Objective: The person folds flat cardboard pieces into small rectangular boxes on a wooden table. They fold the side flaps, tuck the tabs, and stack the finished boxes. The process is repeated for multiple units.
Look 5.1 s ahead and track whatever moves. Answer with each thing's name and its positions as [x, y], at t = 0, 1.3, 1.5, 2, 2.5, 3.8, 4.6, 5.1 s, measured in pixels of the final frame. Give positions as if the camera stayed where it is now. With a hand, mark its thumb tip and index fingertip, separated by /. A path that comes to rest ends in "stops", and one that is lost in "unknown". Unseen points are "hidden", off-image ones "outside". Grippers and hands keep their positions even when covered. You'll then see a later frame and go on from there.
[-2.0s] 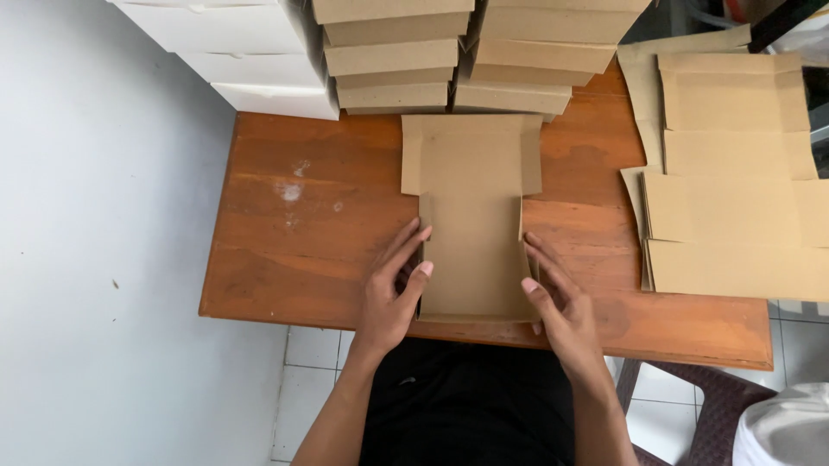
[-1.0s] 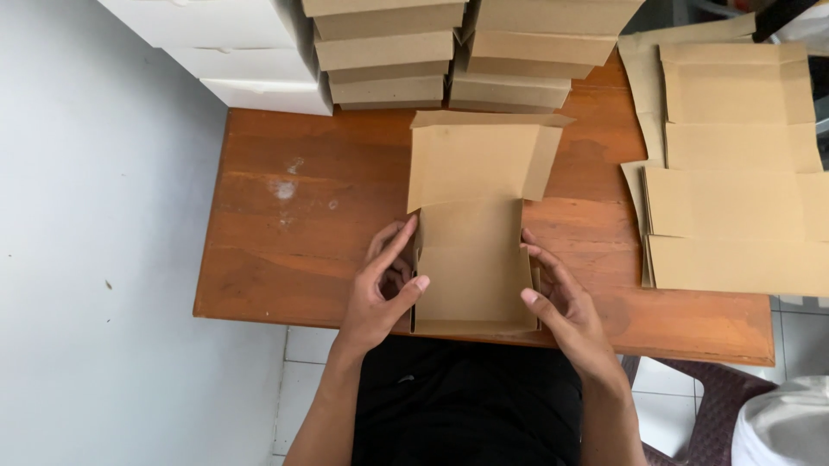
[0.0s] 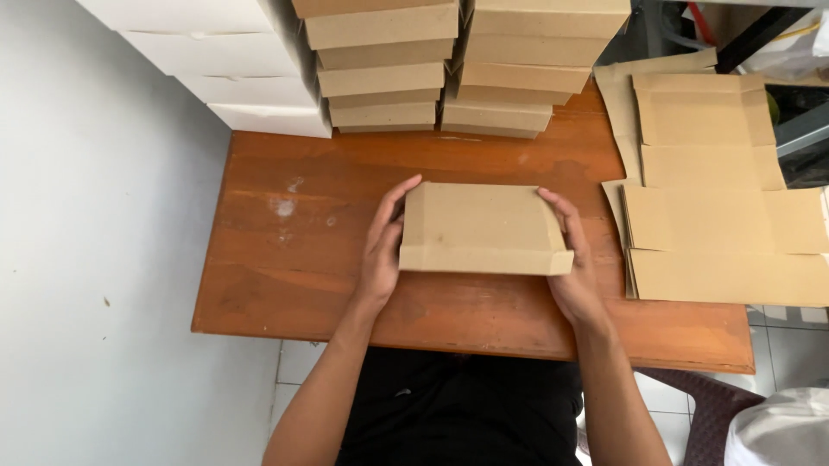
brown cardboard box: [482, 229] [475, 226] [474, 226] [475, 227] [473, 231] [475, 224] [473, 212] [472, 205]
left hand: [406, 213]/[416, 174] [424, 264]/[401, 207] [419, 263]/[387, 202] [426, 263]/[404, 208] [415, 258]/[401, 208] [420, 251]/[418, 222] [436, 235]/[437, 189] [504, 267]/[456, 196]
right hand: [532, 248]/[555, 193] [524, 245]/[541, 193] [523, 244]/[541, 194] [525, 245]/[542, 195] [525, 244]/[541, 194] [522, 246]/[539, 198] [530, 248]/[521, 207] [525, 248]/[539, 203]

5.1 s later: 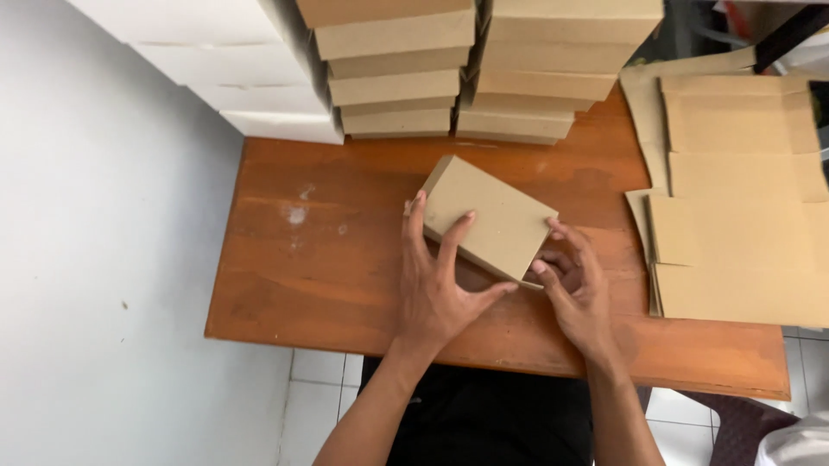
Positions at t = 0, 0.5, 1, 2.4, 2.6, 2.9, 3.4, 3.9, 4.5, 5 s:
brown cardboard box: [487, 219] [490, 219] [490, 218] [485, 217] [481, 218] [479, 208] [491, 206] [498, 190] stops
left hand: [520, 286]/[470, 212] [532, 296]/[507, 230] [529, 285]/[507, 233] [455, 249]/[437, 200] [449, 252]/[436, 208] [436, 243]/[429, 200] [449, 248]/[436, 199] [454, 226]/[449, 183] [452, 222]/[452, 190] [436, 202]/[449, 192]
right hand: [542, 264]/[558, 218] [538, 269]/[551, 223] [534, 272]/[549, 232] [510, 277]/[524, 242] [522, 263]/[516, 231] [512, 256]/[511, 221] [536, 242]/[529, 216] [536, 230]/[532, 199] [539, 226]/[533, 202] [534, 222]/[534, 197]

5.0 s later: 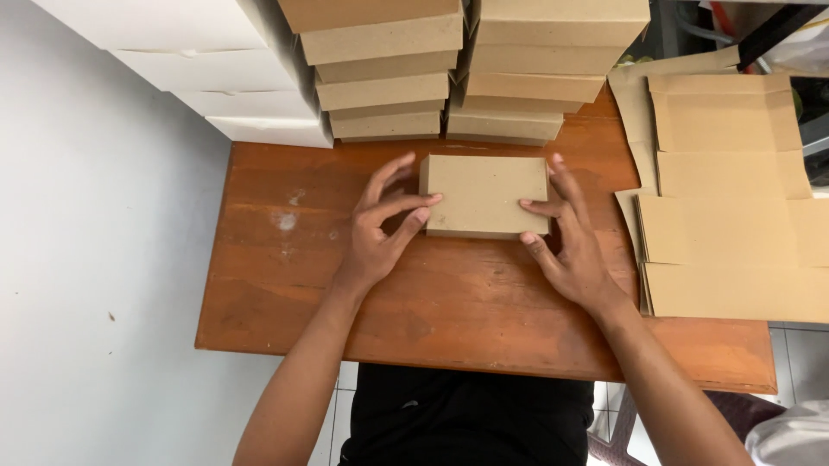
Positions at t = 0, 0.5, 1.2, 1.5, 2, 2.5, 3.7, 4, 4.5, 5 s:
brown cardboard box: [486, 197] [486, 199] [486, 191] [484, 191] [485, 193] [484, 191] [502, 206] [494, 204] [486, 188] [491, 189]
left hand: [424, 210]/[437, 200] [443, 223]/[464, 188] [457, 235]/[467, 195] [454, 234]/[466, 204] [456, 230]/[460, 200] [453, 232]/[462, 195] [470, 252]/[448, 163] [457, 236]/[435, 154] [440, 209]/[426, 149] [444, 215]/[437, 181]
right hand: [522, 227]/[521, 202] [519, 233]/[509, 194] [501, 233]/[493, 192] [499, 231]/[491, 192] [500, 230]/[491, 194] [498, 230]/[494, 189] [544, 208]/[538, 172] [551, 226]/[552, 151] [507, 222]/[559, 151] [514, 219]/[543, 173]

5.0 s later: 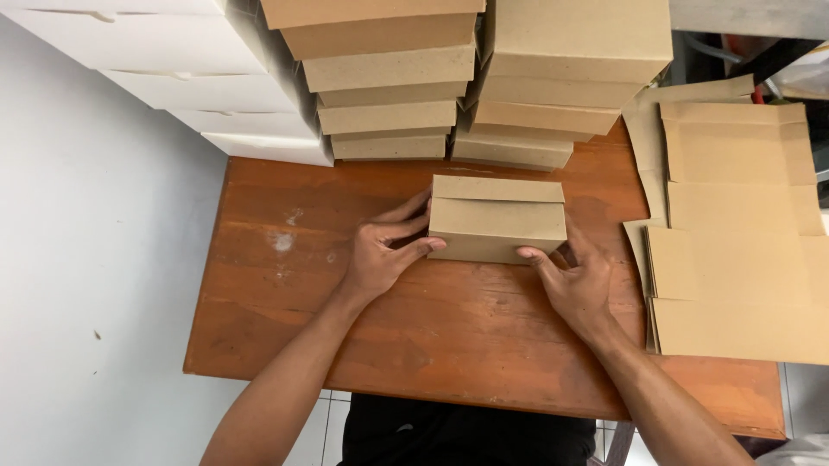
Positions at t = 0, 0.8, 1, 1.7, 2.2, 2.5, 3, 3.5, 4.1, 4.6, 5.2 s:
brown cardboard box: [497, 219] [493, 218] [499, 225] [497, 226] [498, 230] [498, 232] [522, 233] outside outside outside outside
left hand: [448, 246]/[442, 210] [443, 241]/[437, 206] [443, 254]/[435, 209] [441, 256]/[431, 243] [446, 274]/[426, 204] [443, 276]/[426, 206] [345, 216]/[401, 195] [374, 211]/[409, 222] [379, 215]/[413, 226] [394, 220]/[416, 227] [407, 229]/[421, 235]
right hand: [520, 249]/[552, 202] [519, 250]/[558, 200] [524, 262]/[586, 186] [500, 293]/[538, 248] [517, 265]/[525, 233] [527, 280]/[531, 237] [564, 291]/[571, 238] [735, 5]/outside outside [827, 182]/outside [825, 296]/outside

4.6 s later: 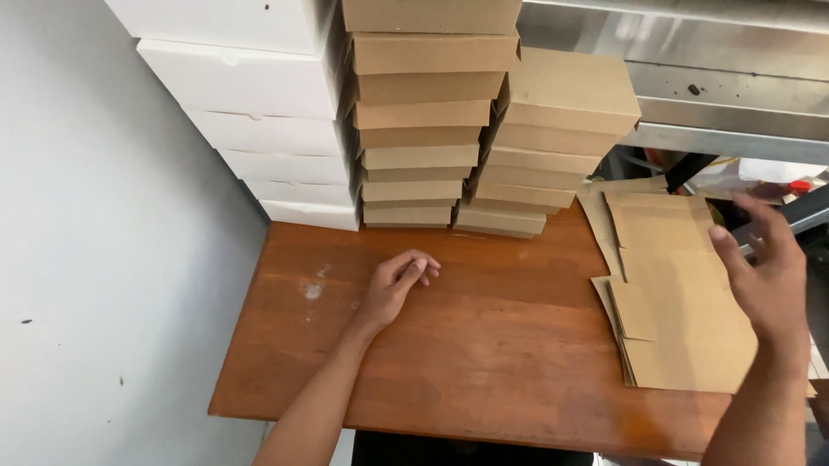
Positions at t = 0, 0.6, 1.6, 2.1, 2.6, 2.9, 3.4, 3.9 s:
flat brown cardboard sheet: [677, 287] [677, 287] [736, 290] [804, 307] [730, 376] [528, 390] [503, 366] [477, 341]
left hand: [423, 261]/[438, 269] [432, 268]/[441, 275] [433, 276]/[440, 282] [432, 276]/[441, 283] [437, 282]/[446, 289] [432, 281]/[458, 287] [440, 296]/[453, 269] [428, 276]/[428, 246]
right hand: [718, 233]/[740, 201] [757, 336]/[775, 335] outside outside outside [634, 427]/[637, 403] [604, 406]/[608, 394] [568, 387]/[569, 386]

